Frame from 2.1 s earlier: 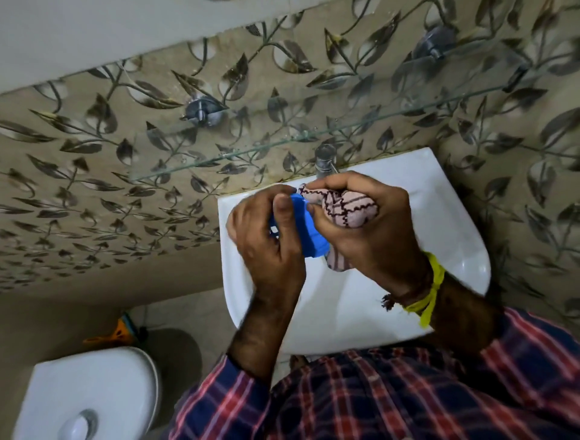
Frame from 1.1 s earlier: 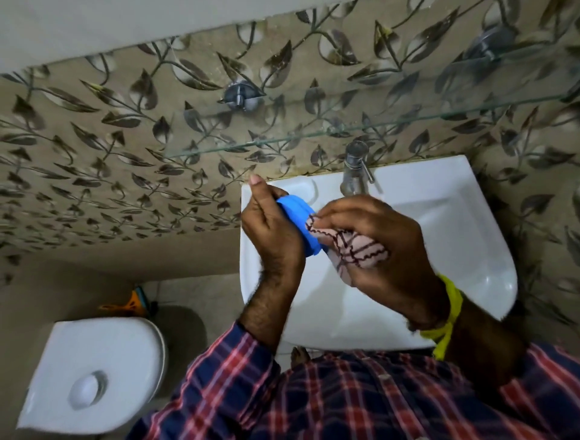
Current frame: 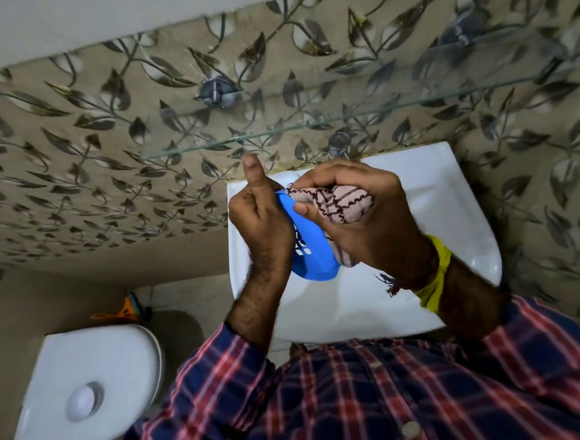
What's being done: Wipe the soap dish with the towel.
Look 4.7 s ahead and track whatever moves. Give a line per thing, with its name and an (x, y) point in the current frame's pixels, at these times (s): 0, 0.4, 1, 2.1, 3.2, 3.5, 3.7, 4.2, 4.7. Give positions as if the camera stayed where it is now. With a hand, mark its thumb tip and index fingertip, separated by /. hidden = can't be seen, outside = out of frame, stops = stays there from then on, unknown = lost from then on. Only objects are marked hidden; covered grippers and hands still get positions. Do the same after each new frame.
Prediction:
blue plastic soap dish: (306, 239) (283, 228) (276, 231) (287, 231) (292, 208) (291, 206) (279, 207) (323, 225) (323, 243)
pink checked towel: (338, 208) (333, 228) (328, 237) (335, 219) (357, 229) (355, 221) (369, 253) (368, 213) (369, 215)
left hand: (248, 156)/(275, 208) (221, 163)/(265, 198) (214, 184)/(258, 198) (228, 169)/(262, 213) (244, 159)/(282, 191) (242, 161)/(279, 201) (239, 163)/(268, 185) (305, 199)/(320, 197) (282, 204)/(324, 196)
right hand: (300, 202)/(305, 187) (298, 224)/(298, 207) (300, 241)/(297, 218) (303, 213)/(306, 190) (325, 212)/(333, 194) (319, 208)/(327, 192) (346, 226)/(352, 216) (338, 207)/(346, 200) (347, 208)/(351, 191)

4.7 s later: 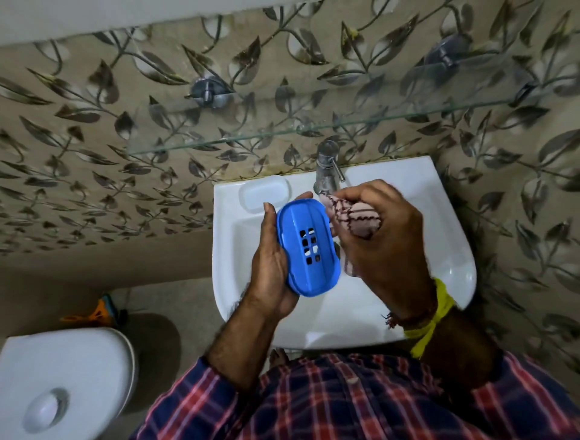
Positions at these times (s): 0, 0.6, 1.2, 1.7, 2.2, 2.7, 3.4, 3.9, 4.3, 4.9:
blue plastic soap dish: (308, 247) (305, 247) (300, 231) (300, 230) (294, 213) (292, 209) (278, 198) (284, 201) (292, 204) (297, 207)
pink checked towel: (354, 220) (315, 240) (313, 250) (314, 246) (318, 246) (324, 261) (315, 251) (323, 238) (334, 222) (330, 212)
left hand: (270, 206)/(312, 200) (277, 207)/(323, 206) (271, 195)/(319, 201) (265, 194)/(318, 199) (250, 174)/(314, 194) (243, 168)/(313, 183) (223, 160)/(301, 171) (237, 162)/(303, 171) (246, 162)/(309, 175) (257, 164)/(307, 171)
right hand: (334, 213)/(338, 197) (320, 252)/(297, 219) (314, 259)/(290, 230) (312, 253)/(292, 231) (310, 252)/(293, 232) (322, 263)/(303, 243) (317, 252)/(301, 236) (317, 237)/(303, 219) (315, 215)/(319, 206) (313, 203)/(317, 192)

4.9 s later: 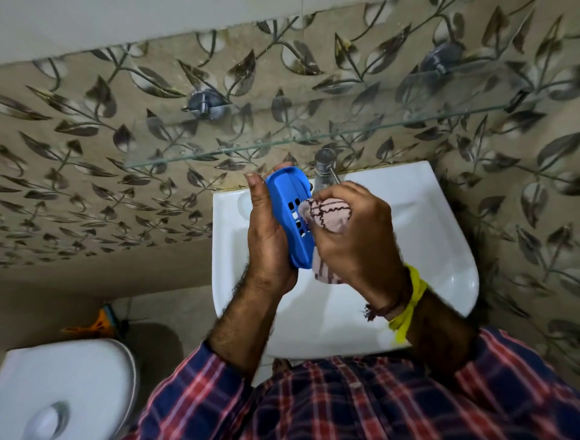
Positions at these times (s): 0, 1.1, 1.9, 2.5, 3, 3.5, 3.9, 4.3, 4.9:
blue plastic soap dish: (295, 218) (308, 241) (309, 251) (306, 255) (304, 252) (306, 258) (308, 253) (305, 245) (296, 236)
pink checked towel: (327, 222) (331, 222) (320, 219) (331, 231) (336, 232) (335, 237) (335, 225) (334, 226) (334, 236)
left hand: (253, 177)/(304, 181) (279, 199)/(322, 202) (267, 205)/(316, 200) (270, 211)/(307, 206) (264, 208)/(305, 200) (275, 217)/(314, 216) (278, 206)/(320, 210) (280, 202)/(318, 204) (268, 197)/(300, 207)
right hand: (310, 214)/(314, 203) (318, 215)/(320, 202) (321, 220)/(310, 197) (320, 230)/(319, 215) (318, 221)/(322, 212) (317, 226)/(323, 220) (317, 209)/(325, 210) (317, 214)/(327, 212) (313, 223)/(325, 222)

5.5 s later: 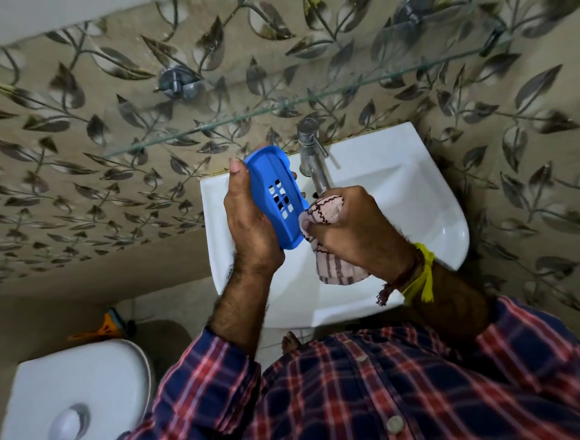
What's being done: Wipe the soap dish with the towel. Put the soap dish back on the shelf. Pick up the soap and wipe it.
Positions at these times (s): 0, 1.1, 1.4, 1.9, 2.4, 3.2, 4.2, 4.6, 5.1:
blue plastic soap dish: (276, 198) (273, 202) (285, 217) (289, 217) (267, 200) (287, 232) (272, 77) (271, 79) (265, 79)
pink checked towel: (332, 239) (306, 223) (304, 189) (313, 190) (332, 204) (343, 212) (374, 183) (360, 186) (363, 204)
left hand: (237, 165)/(276, 168) (237, 171)/(275, 153) (259, 172)/(289, 165) (254, 177)/(284, 164) (222, 166)/(274, 158) (309, 206)/(276, 202) (286, 106)/(270, 34) (291, 95)/(260, 11) (245, 181)/(222, 189)
right hand: (304, 219)/(320, 223) (279, 221)/(280, 206) (277, 171)/(288, 164) (293, 176)/(302, 167) (303, 188)/(307, 187) (325, 190)/(322, 188) (354, 154)/(351, 149) (339, 157)/(337, 154) (343, 175)/(343, 173)

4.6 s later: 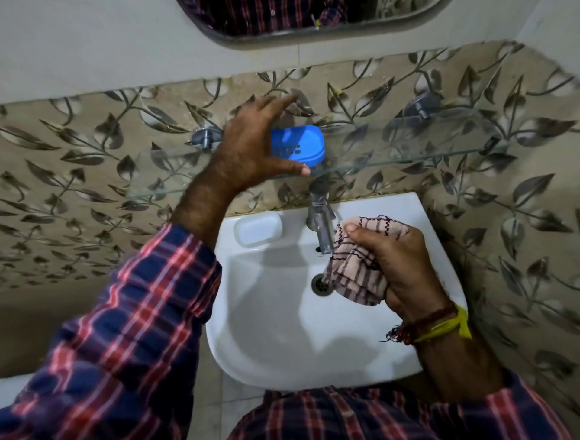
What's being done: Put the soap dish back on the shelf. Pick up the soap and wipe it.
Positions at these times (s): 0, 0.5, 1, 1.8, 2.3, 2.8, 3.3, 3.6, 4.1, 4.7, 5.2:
pink checked towel: (362, 260) (364, 276) (344, 270) (340, 300) (334, 294) (332, 301) (343, 290) (341, 299) (338, 316) (338, 305) (337, 312)
translucent white soap dish tray: (258, 230) (258, 229) (261, 243) (295, 273) (304, 270) (306, 272) (315, 288) (314, 285) (311, 272) (312, 267) (305, 269)
left hand: (308, 167)/(290, 97) (253, 228)/(230, 231) (251, 235)/(248, 231) (276, 256)/(311, 243) (292, 255)/(326, 241) (294, 249)/(329, 243) (303, 241)/(344, 245) (305, 238)/(348, 255) (299, 226)/(317, 235) (317, 243)/(318, 221) (309, 245)/(315, 227)
right hand: (346, 230)/(344, 228) (348, 245)/(348, 243) (327, 244)/(328, 243) (317, 279)/(310, 272) (317, 260)/(323, 264) (308, 273)/(304, 268) (317, 267)/(311, 254) (315, 278)/(310, 273) (305, 299)/(309, 301) (307, 275)/(305, 279) (300, 296)/(312, 297)

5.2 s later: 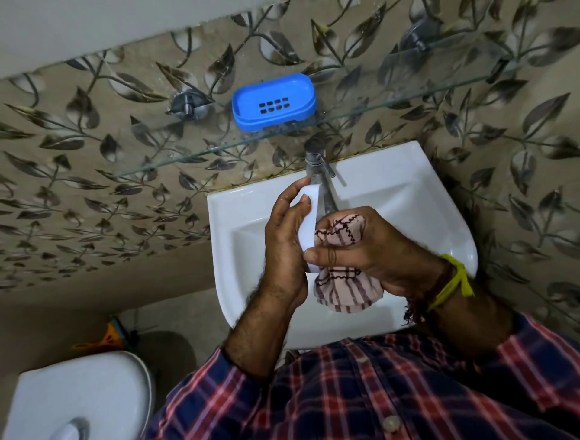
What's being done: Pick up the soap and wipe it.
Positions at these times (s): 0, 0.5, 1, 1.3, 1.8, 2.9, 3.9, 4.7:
pink checked towel: (345, 264) (343, 255) (335, 259) (339, 259) (339, 258) (336, 262) (339, 266) (337, 282)
translucent white soap dish tray: (308, 227) (313, 239) (305, 233) (308, 228) (311, 233) (310, 224) (308, 232) (311, 233)
left hand: (310, 202)/(315, 183) (297, 203)/(322, 205) (271, 200)/(314, 195) (282, 198)/(320, 203) (297, 204)/(325, 203) (293, 198)/(320, 198) (297, 187)/(330, 211) (282, 181)/(321, 198)
right hand: (305, 253)/(318, 252) (307, 225)/(306, 226) (302, 229)/(316, 242) (303, 232)/(315, 247) (307, 234)/(312, 241) (301, 233)/(321, 246) (305, 255)/(311, 248) (305, 271)/(304, 258)

